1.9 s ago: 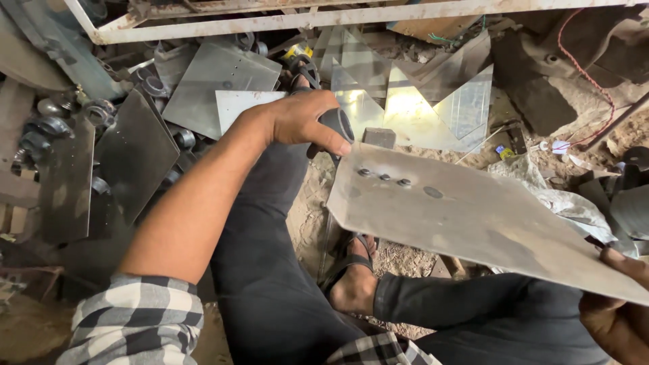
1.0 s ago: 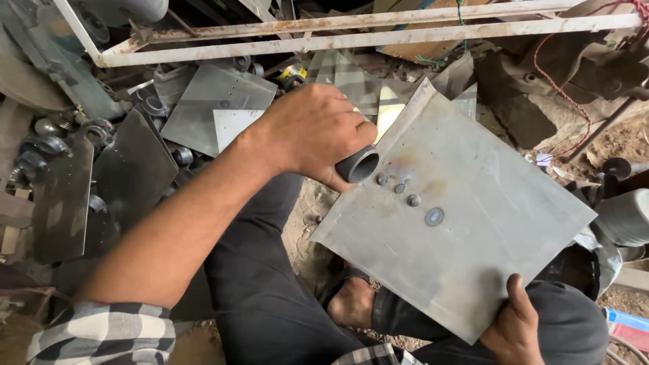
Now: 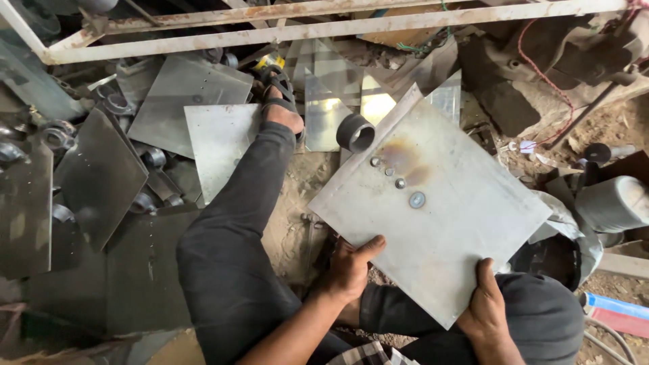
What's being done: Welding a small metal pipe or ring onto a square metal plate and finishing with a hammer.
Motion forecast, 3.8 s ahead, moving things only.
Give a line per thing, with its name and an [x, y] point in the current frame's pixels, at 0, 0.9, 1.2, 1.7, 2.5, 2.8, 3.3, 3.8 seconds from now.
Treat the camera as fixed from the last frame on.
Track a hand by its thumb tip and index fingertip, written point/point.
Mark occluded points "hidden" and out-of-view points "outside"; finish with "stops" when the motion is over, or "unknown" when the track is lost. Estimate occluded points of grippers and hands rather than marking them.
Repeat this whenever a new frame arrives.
square metal plate with welded ring: [430, 208] [420, 209] [428, 205] [424, 203] [355, 233] [375, 232] [401, 199] [396, 213]
left hand: [381, 240]/[380, 221] [361, 226]/[366, 204] [372, 221]/[366, 199] [377, 205]/[381, 203] [358, 204]/[373, 207] [369, 207]/[376, 203] [358, 197]/[364, 194] [358, 194]/[356, 205]
right hand: [487, 262]/[460, 251] [470, 280]/[456, 258] [479, 279]/[468, 254] [440, 289]/[446, 275] [372, 331]/[368, 303] [380, 331]/[380, 299] [422, 294]/[416, 289] [435, 258]/[429, 261]

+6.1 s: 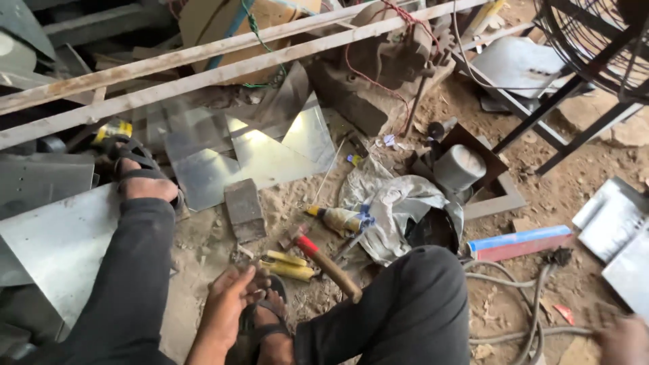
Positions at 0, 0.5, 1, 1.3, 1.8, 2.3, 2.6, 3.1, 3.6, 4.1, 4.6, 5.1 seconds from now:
hammer with red and wooden handle: [327, 266] [327, 266] [315, 257] [315, 261] [314, 260] [290, 233] [285, 239] [291, 249] [295, 255] [300, 257] [299, 257] [304, 265]
left hand: [246, 269]/[253, 270] [247, 281]/[247, 280] [336, 363]/[330, 353] [198, 220]/[185, 197] [151, 189]/[118, 165] [183, 207]/[157, 182] [256, 258]/[241, 229] [326, 336]/[317, 307] outside outside outside outside

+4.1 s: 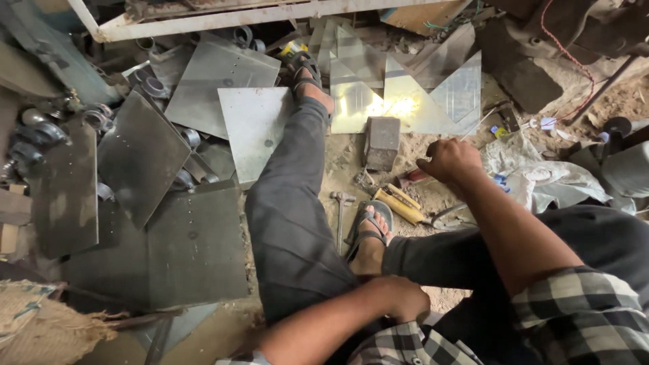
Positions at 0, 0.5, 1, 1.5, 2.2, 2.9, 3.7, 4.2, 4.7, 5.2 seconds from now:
hammer with red and wooden handle: [424, 171] [424, 171] [428, 176] [418, 177] [418, 178] [421, 179] [422, 176] [425, 177] [443, 192] [445, 205]
left hand: [410, 333]/[416, 320] [417, 345]/[423, 338] [425, 340]/[429, 339] [433, 341]/[434, 339] [432, 337]/[436, 333] [319, 255]/[313, 243] [95, 172]/[84, 161] [375, 153]/[368, 134] [386, 197]/[396, 173] [363, 162]/[362, 144]
right hand: [416, 163]/[434, 159] [412, 176]/[441, 171] [411, 180]/[444, 179] [404, 180]/[432, 179] [411, 179]/[432, 174] [413, 178]/[428, 167] [420, 176]/[427, 160] [421, 172]/[426, 159] [451, 200]/[450, 187] [458, 221]/[454, 197]

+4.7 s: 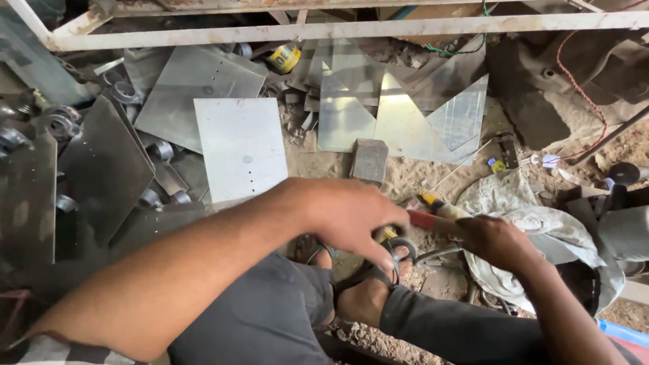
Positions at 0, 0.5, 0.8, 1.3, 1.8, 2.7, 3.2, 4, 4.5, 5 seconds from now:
hammer with red and wooden handle: [451, 229] [453, 237] [451, 235] [447, 236] [444, 237] [446, 236] [443, 241] [462, 243] stops
left hand: [383, 270]/[399, 233] [365, 207]/[367, 181] [349, 212]/[351, 189] [330, 216]/[334, 196] [334, 215]/[336, 194] [337, 216]/[338, 195] [336, 216]/[339, 193] [335, 203]/[337, 183] [331, 197]/[332, 177] [319, 185]/[321, 170]
right hand: [459, 241]/[459, 225] [463, 260]/[463, 231] [448, 238]/[449, 217] [437, 238]/[436, 219] [435, 240]/[434, 225] [436, 240]/[435, 225] [438, 242]/[437, 226] [408, 255]/[407, 229] [394, 258]/[395, 240] [396, 257]/[397, 237]

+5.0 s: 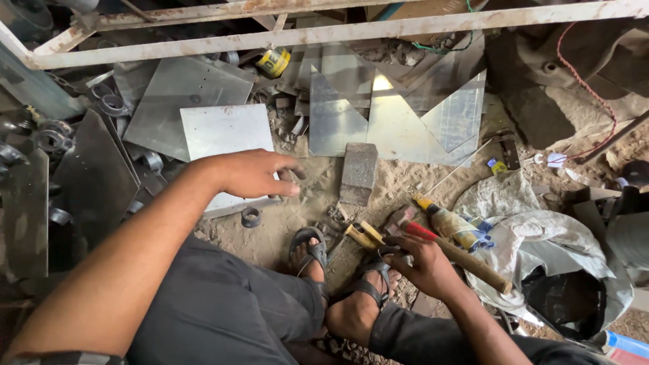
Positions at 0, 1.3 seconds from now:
left hand: [299, 194]/[305, 175] [321, 200]/[328, 168]

